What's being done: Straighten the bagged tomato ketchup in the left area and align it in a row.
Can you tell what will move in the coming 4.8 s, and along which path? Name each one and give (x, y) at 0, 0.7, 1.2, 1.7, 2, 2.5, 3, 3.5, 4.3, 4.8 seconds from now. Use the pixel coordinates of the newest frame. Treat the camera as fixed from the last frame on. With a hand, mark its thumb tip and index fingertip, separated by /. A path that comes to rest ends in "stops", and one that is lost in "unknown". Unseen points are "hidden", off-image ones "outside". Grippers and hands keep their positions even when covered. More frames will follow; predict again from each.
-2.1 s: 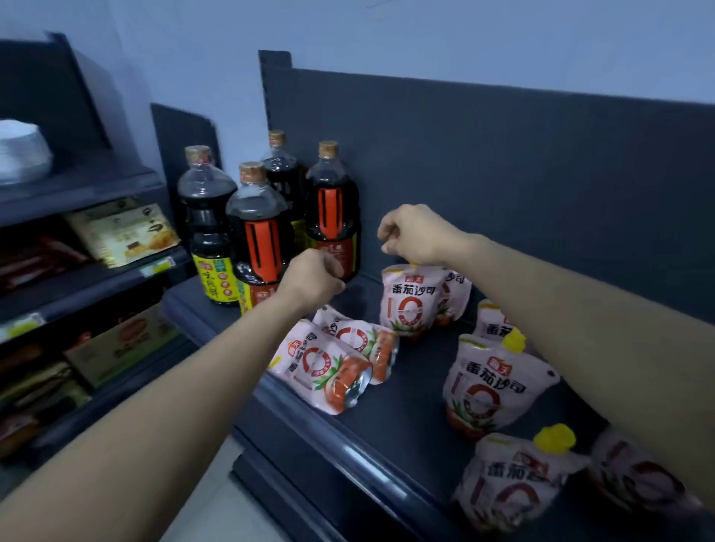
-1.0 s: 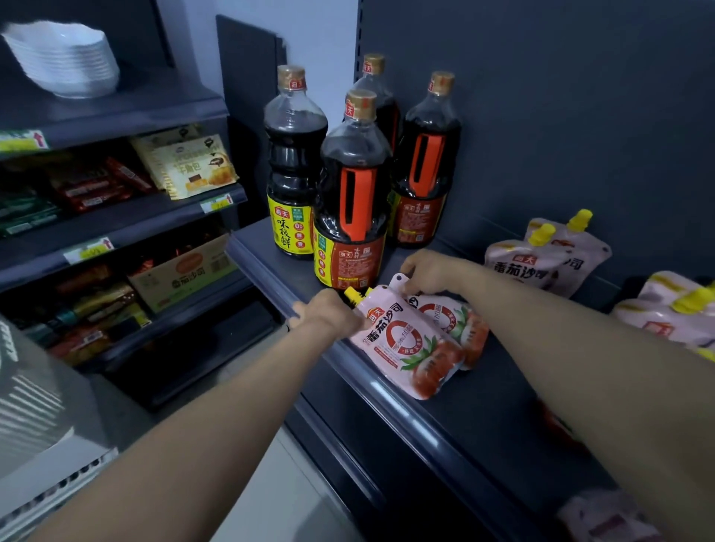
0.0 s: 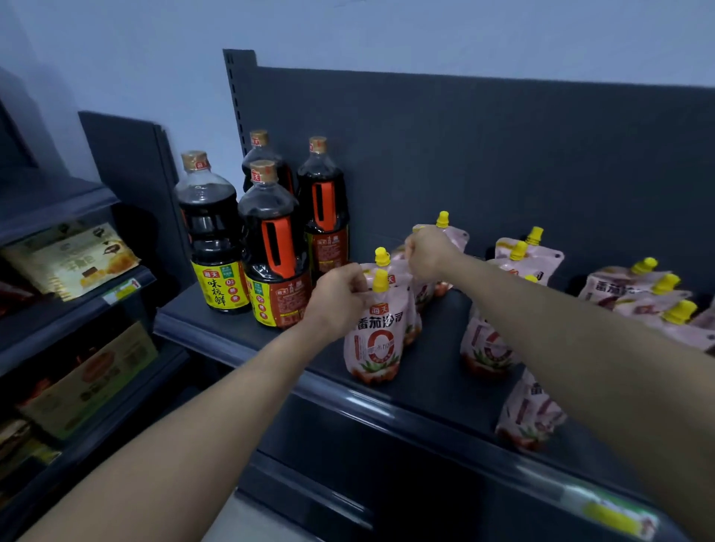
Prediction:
left hand: (374, 296)/(364, 296) (386, 291)/(394, 276) (591, 261)/(629, 261) outside outside outside outside outside outside outside
right hand: (413, 253)/(408, 255) (456, 252)/(449, 258) (630, 250)/(618, 248) outside outside outside outside outside outside outside

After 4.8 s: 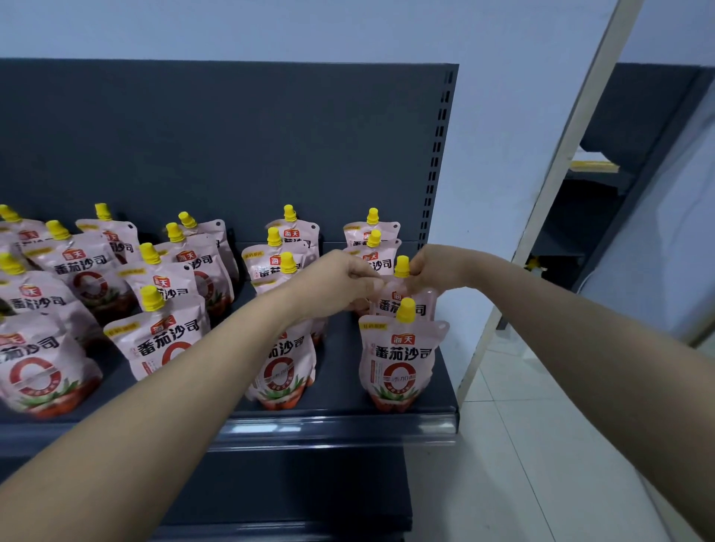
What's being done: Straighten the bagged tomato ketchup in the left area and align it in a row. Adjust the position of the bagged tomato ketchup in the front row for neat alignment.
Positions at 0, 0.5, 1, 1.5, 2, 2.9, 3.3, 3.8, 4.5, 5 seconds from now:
pink ketchup pouch: (400, 300) (399, 300) (404, 301) (404, 301) (404, 301) (404, 301) (404, 301) (404, 301) (398, 294) (385, 305)
pink ketchup pouch: (374, 257) (374, 257) (374, 257) (380, 256) (399, 250) (394, 257) (392, 259) (381, 258) stops
pink ketchup pouch: (371, 232) (371, 232) (371, 232) (376, 234) (383, 233) stops
left hand: (385, 283)/(389, 289) (378, 279)/(386, 281) (366, 250)/(375, 245) (354, 253)/(351, 253) (368, 247)/(367, 245) (379, 249)/(379, 253) (373, 248)/(374, 242) (359, 281)/(379, 283) (378, 329)/(400, 326) (303, 255)/(320, 255)
right hand: (399, 287)/(412, 295) (399, 291)/(411, 296) (404, 265)/(397, 263) (392, 230)/(394, 222) (399, 230)/(411, 234) (406, 224)/(410, 234) (411, 209)/(424, 216) (413, 281)/(402, 278) (402, 282)/(405, 279) (344, 253)/(338, 244)

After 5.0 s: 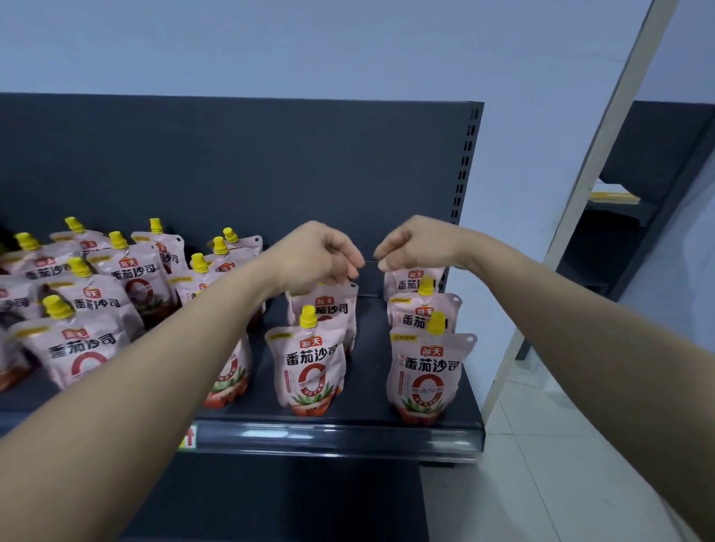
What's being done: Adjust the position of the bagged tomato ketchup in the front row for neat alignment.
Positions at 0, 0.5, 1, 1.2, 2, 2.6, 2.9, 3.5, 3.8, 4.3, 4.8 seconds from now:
pink ketchup pouch: (307, 271) (307, 271) (307, 271) (307, 271) (307, 271) (324, 270) (334, 270) (331, 270) (318, 266) stops
left hand: (343, 267)/(358, 268) (299, 337)/(297, 342) (298, 336)/(283, 341) (287, 337)/(291, 343) (287, 259)/(290, 246) (308, 267)/(308, 268) (316, 265)/(317, 266) (314, 263)/(324, 255) (300, 250)/(311, 250) (317, 272)/(314, 282) (302, 333)/(315, 330)
right hand: (380, 267)/(373, 259) (338, 292)/(347, 285) (339, 284)/(342, 288) (339, 286)/(344, 291) (343, 238)/(352, 241) (341, 246)/(349, 244) (350, 246)/(357, 242) (353, 220)/(362, 223) (346, 218)/(349, 216) (357, 250)/(350, 254) (341, 299)/(341, 294)

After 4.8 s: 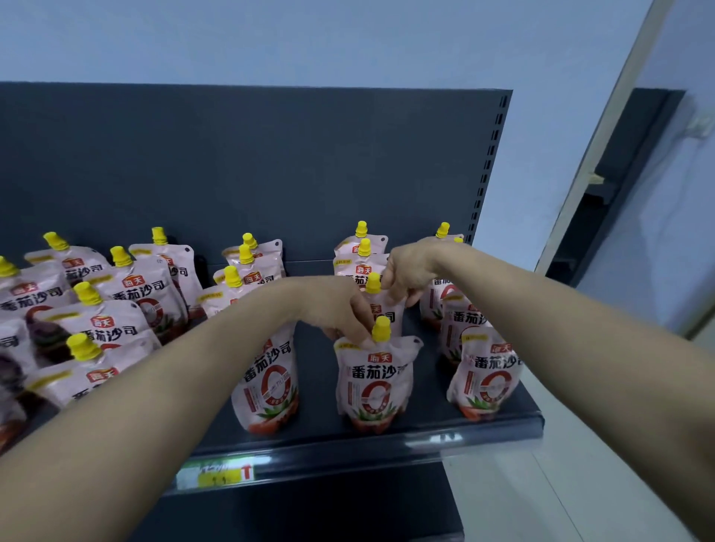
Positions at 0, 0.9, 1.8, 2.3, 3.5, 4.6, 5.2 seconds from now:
pink ketchup pouch: (268, 378) (268, 378) (248, 382) (248, 385) stops
pink ketchup pouch: (227, 296) (227, 296) (239, 302) (256, 307) (263, 327) stops
pink ketchup pouch: (378, 311) (361, 332) stops
left hand: (375, 345)/(381, 339) (354, 312)/(361, 308) (218, 356)/(228, 354) (219, 357)/(234, 354) (230, 273)/(239, 274) (239, 257)/(251, 253) (129, 255)/(152, 254)
right hand: (390, 302)/(384, 295) (381, 289)/(377, 280) (248, 301)/(256, 302) (273, 298)/(266, 294) (274, 248)/(281, 249) (294, 228)/(295, 227) (184, 243)/(186, 239)

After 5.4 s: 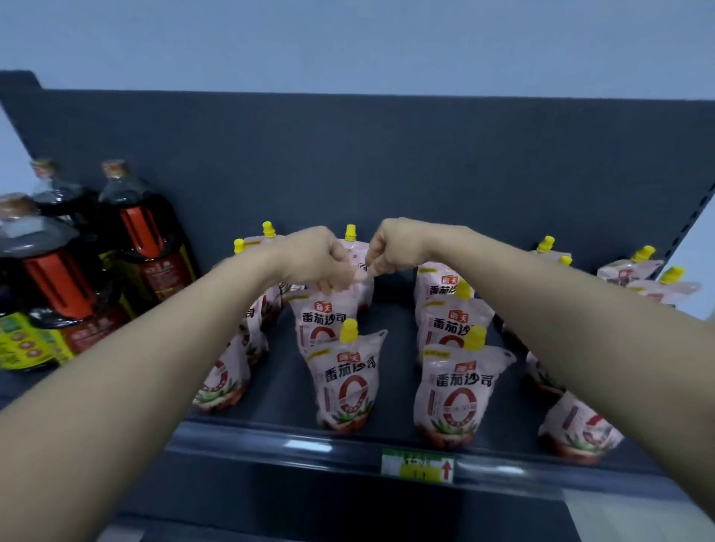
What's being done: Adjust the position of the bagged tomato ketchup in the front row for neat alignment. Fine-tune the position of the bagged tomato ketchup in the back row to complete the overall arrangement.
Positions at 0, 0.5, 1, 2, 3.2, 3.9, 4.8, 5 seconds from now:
pink ketchup pouch: (266, 300) (266, 300) (266, 300) (266, 300) (266, 300) (248, 275) (257, 278) (257, 279)
pink ketchup pouch: (346, 380) (331, 378) stops
pink ketchup pouch: (324, 316) (334, 305) (343, 310) (338, 333) stops
pink ketchup pouch: (307, 291) (307, 291) (307, 291) (331, 276) (320, 276) stops
pink ketchup pouch: (356, 255) (356, 255) (356, 255) (353, 253) (344, 243) stops
left hand: (365, 277)/(351, 287) (310, 346)/(301, 353) (306, 344)/(310, 346) (313, 264)/(313, 256) (301, 239)/(315, 233) (232, 262)/(237, 264) (234, 259)/(247, 259) (232, 262)/(246, 262)
right hand: (369, 273)/(367, 270) (341, 305)/(354, 307) (351, 311)/(363, 311) (368, 245)/(379, 241) (357, 227)/(367, 228) (288, 240)/(300, 243) (279, 242)/(285, 243) (275, 242)/(283, 246)

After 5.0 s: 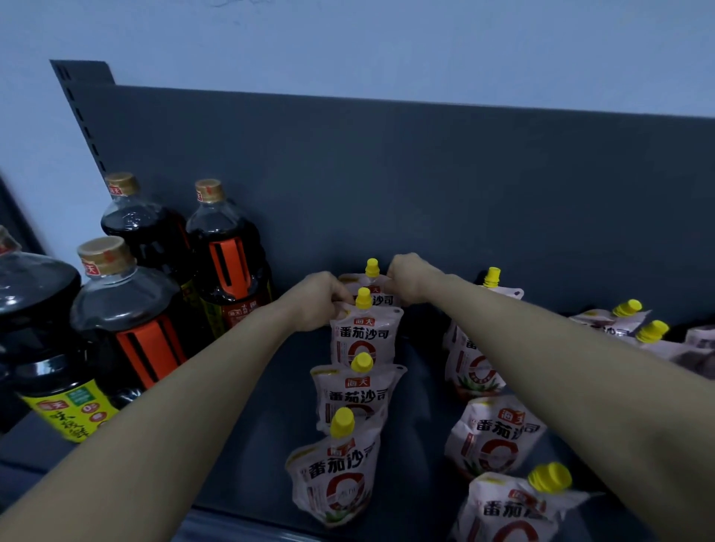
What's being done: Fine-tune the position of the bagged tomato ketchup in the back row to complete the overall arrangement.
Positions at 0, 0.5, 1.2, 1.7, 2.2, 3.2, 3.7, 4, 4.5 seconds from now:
pink ketchup pouch: (336, 474) (336, 474) (341, 461) (353, 470) (354, 472) (351, 480) stops
pink ketchup pouch: (357, 397) (357, 397) (370, 388) (370, 383) (370, 382) (363, 397) (364, 393) (363, 395) (359, 398)
left hand: (341, 314)/(355, 313) (332, 302)/(343, 294) (329, 463)/(335, 449) (329, 449)/(335, 446) (334, 453)/(344, 449) (344, 382)/(355, 364) (345, 380)/(357, 366) (341, 384)/(353, 374) (328, 377)/(343, 373)
right hand: (383, 285)/(400, 293) (404, 256)/(408, 263) (367, 381)/(382, 374) (376, 372)/(384, 362) (365, 377)/(389, 370) (369, 315)/(386, 325) (365, 311)/(387, 317) (362, 315)/(384, 321) (384, 310)/(390, 314)

